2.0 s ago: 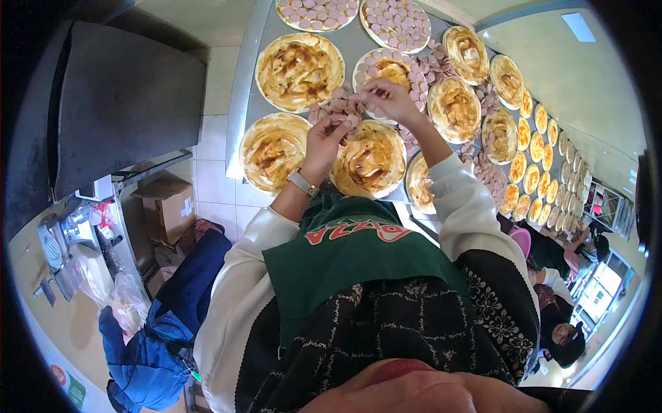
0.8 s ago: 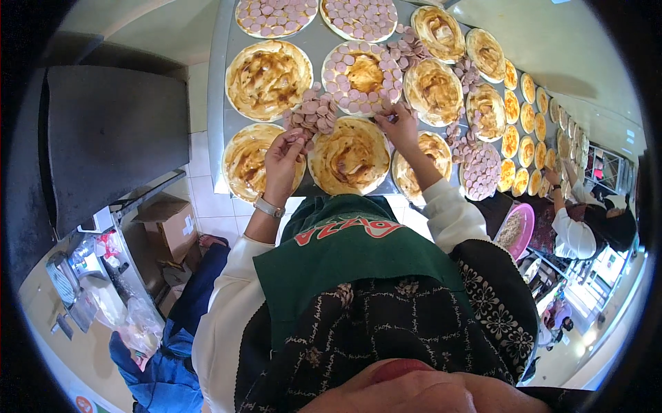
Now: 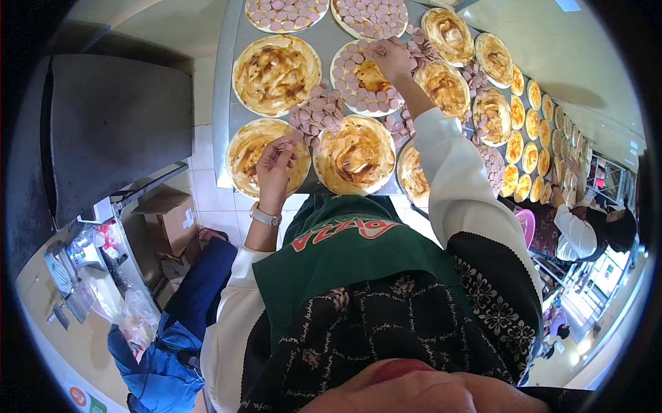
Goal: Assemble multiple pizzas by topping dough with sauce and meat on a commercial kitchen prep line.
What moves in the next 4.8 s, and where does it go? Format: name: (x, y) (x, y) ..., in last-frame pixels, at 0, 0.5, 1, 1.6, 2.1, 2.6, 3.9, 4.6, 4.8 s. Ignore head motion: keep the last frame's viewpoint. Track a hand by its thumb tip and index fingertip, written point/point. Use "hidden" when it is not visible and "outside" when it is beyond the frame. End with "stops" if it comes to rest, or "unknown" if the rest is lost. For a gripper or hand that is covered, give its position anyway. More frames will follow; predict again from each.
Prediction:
pink meat slice: hidden (405, 110) (404, 97) (381, 52) (387, 59) hidden hidden hidden hidden
pink meat slice: hidden hidden hidden hidden hidden hidden (406, 106) (385, 78) (384, 78)
right hand: (372, 52)/(376, 47) (401, 116)/(405, 112) (400, 103)/(406, 100) (380, 50)/(382, 47) (386, 58)/(391, 57) (413, 115)/(410, 108) (406, 106)/(409, 102) (383, 80)/(384, 75) (385, 78)/(389, 74)

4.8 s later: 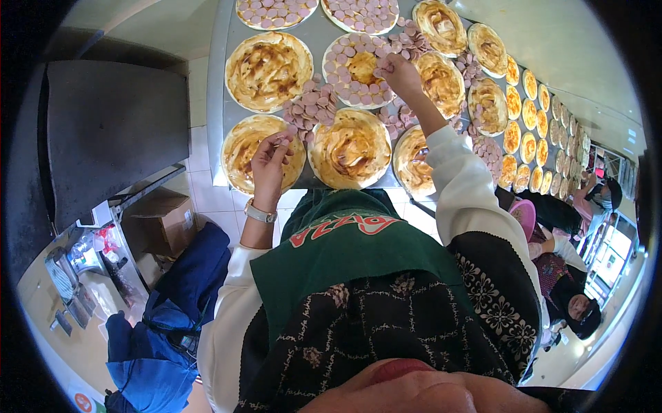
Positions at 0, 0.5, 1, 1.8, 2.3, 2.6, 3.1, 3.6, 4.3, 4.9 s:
pink meat slice: hidden (395, 105) (373, 78) (372, 79) hidden hidden hidden hidden hidden hidden
pink meat slice: hidden hidden hidden (404, 117) (365, 73) (372, 64) (370, 66) hidden hidden hidden
pink meat slice: hidden hidden hidden hidden hidden hidden (408, 103) (381, 65) hidden hidden
pink meat slice: hidden hidden hidden hidden hidden hidden hidden hidden (412, 108) (362, 54)
right hand: (380, 71)/(384, 67) (397, 105)/(400, 104) (375, 79)/(378, 74) (405, 119)/(406, 113) (364, 74)/(364, 70) (368, 64)/(369, 59) (407, 100)/(408, 96) (386, 69)/(388, 66) (421, 112)/(413, 107) (364, 60)/(361, 50)

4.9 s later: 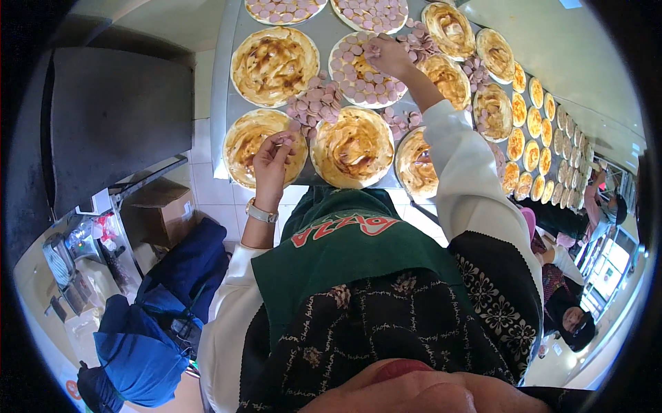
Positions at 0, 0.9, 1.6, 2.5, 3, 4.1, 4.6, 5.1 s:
handful of pink meat slices: (284, 138) (294, 129) (274, 144) (276, 143) (279, 143) (282, 138) (294, 131) (288, 134)
pink meat slice: hidden (406, 108) (364, 57) (361, 62) hidden hidden hidden hidden
left hand: (288, 143)/(290, 133) (299, 133)/(302, 124) (278, 147)/(279, 138) (282, 145)/(283, 136) (284, 145)/(285, 136) (288, 141)/(289, 132) (301, 134)/(302, 125) (293, 139)/(294, 131)
right hand: (370, 59)/(367, 49) (404, 108)/(408, 104) (365, 58)/(363, 54) (363, 71)/(351, 59) (362, 67)/(358, 62) (396, 72)/(396, 69) (401, 124)/(403, 120) (403, 120)/(406, 116)

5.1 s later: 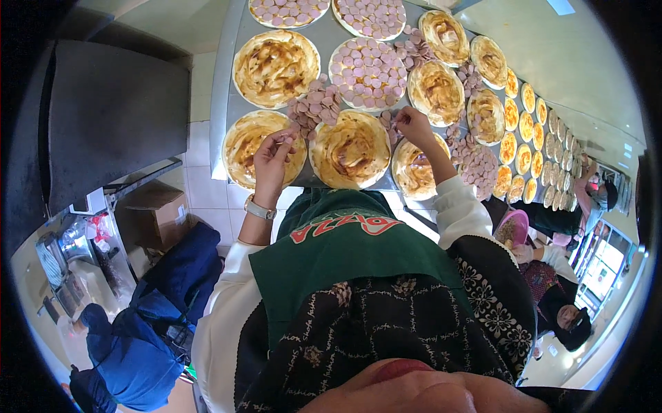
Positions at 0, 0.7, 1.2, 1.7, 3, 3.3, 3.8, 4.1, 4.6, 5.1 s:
handful of pink meat slices: (284, 135) (283, 139) (289, 138) (295, 141) (306, 138) (305, 139) (308, 138) (314, 142) hidden hidden
pink meat slice: (397, 121) (361, 74) hidden hidden hidden hidden hidden hidden hidden hidden
pink meat slice: hidden hidden (383, 118) (382, 116) (364, 120) stops
pink meat slice: hidden hidden hidden hidden (389, 112) (390, 115) (371, 126) stops
left hand: (289, 141)/(290, 132) (288, 143)/(291, 136) (295, 142)/(296, 133) (299, 144)/(301, 136) (312, 139)/(315, 130) (313, 142)/(315, 135) (317, 142)/(318, 134) (325, 145)/(326, 137) (346, 146)/(354, 136) (362, 142)/(371, 130)
right hand: (395, 123)/(398, 120) (359, 78)/(361, 73) (385, 123)/(387, 117) (386, 115)/(387, 112) (388, 113)/(394, 110) (387, 116)/(389, 113) (400, 120)/(404, 121) (411, 116)/(416, 117) (377, 134)/(382, 130) (388, 125)/(389, 120)

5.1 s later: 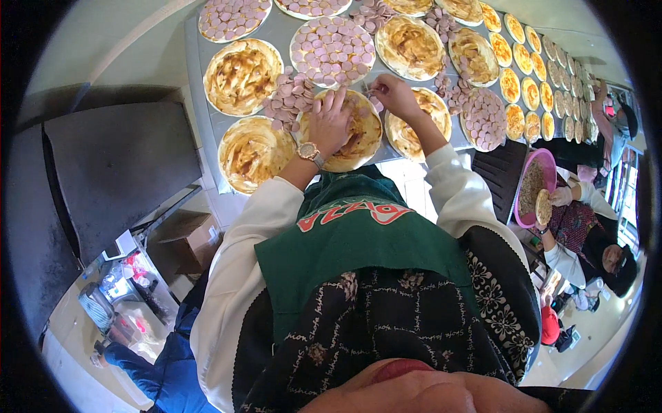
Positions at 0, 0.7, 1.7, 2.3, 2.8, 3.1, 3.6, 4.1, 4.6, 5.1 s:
pink meat slice: hidden hidden hidden (372, 98) (371, 123) (371, 132) stops
pink meat slice: hidden hidden hidden hidden hidden hidden (380, 125) (371, 141) (370, 144) (364, 152)
left hand: (349, 119)/(354, 105) (358, 128)/(361, 110) (355, 140)/(356, 121) (356, 147)/(356, 129) (354, 152)/(356, 133) (359, 134)/(360, 116) (362, 147)/(366, 131) (355, 142)/(357, 125) (344, 155)/(346, 137) (351, 172)/(355, 155)
right hand: (373, 95)/(372, 89) (372, 108)/(373, 103) (376, 97)/(379, 94) (376, 99)/(376, 95) (373, 130)/(374, 126) (379, 111)/(378, 100) (381, 126)/(385, 123) (374, 142)/(378, 138) (371, 147)/(375, 143) (381, 155)/(371, 146)

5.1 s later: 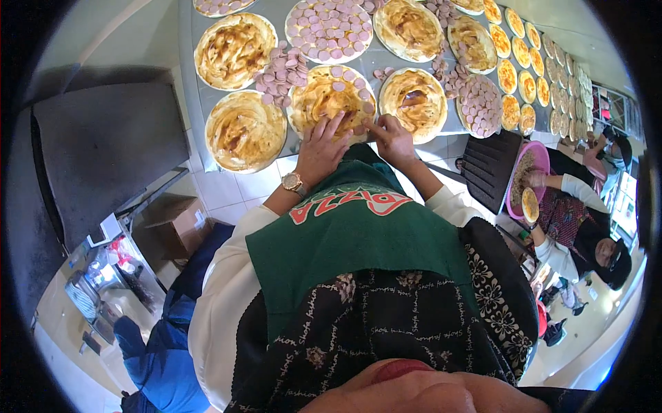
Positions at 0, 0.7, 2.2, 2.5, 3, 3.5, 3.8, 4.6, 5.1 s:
small bunch of pink meat slices: hidden hidden (304, 67) (299, 60) (329, 94) (343, 132) (342, 132) (322, 129) (308, 124)
left hand: (346, 149)/(350, 132) (360, 148)/(358, 128) (345, 163)/(339, 146) (339, 167)/(332, 150) (339, 168)/(331, 151) (341, 166)/(333, 149) (344, 165)/(336, 150) (338, 167)/(329, 151) (335, 163)/(325, 146)
right hand: (377, 133)/(367, 123) (379, 71)/(382, 64) (299, 67)/(294, 59) (298, 63)/(287, 59) (330, 96)/(321, 93) (345, 135)/(339, 132) (343, 135)/(341, 130) (318, 128)/(312, 125) (308, 128)/(306, 122)

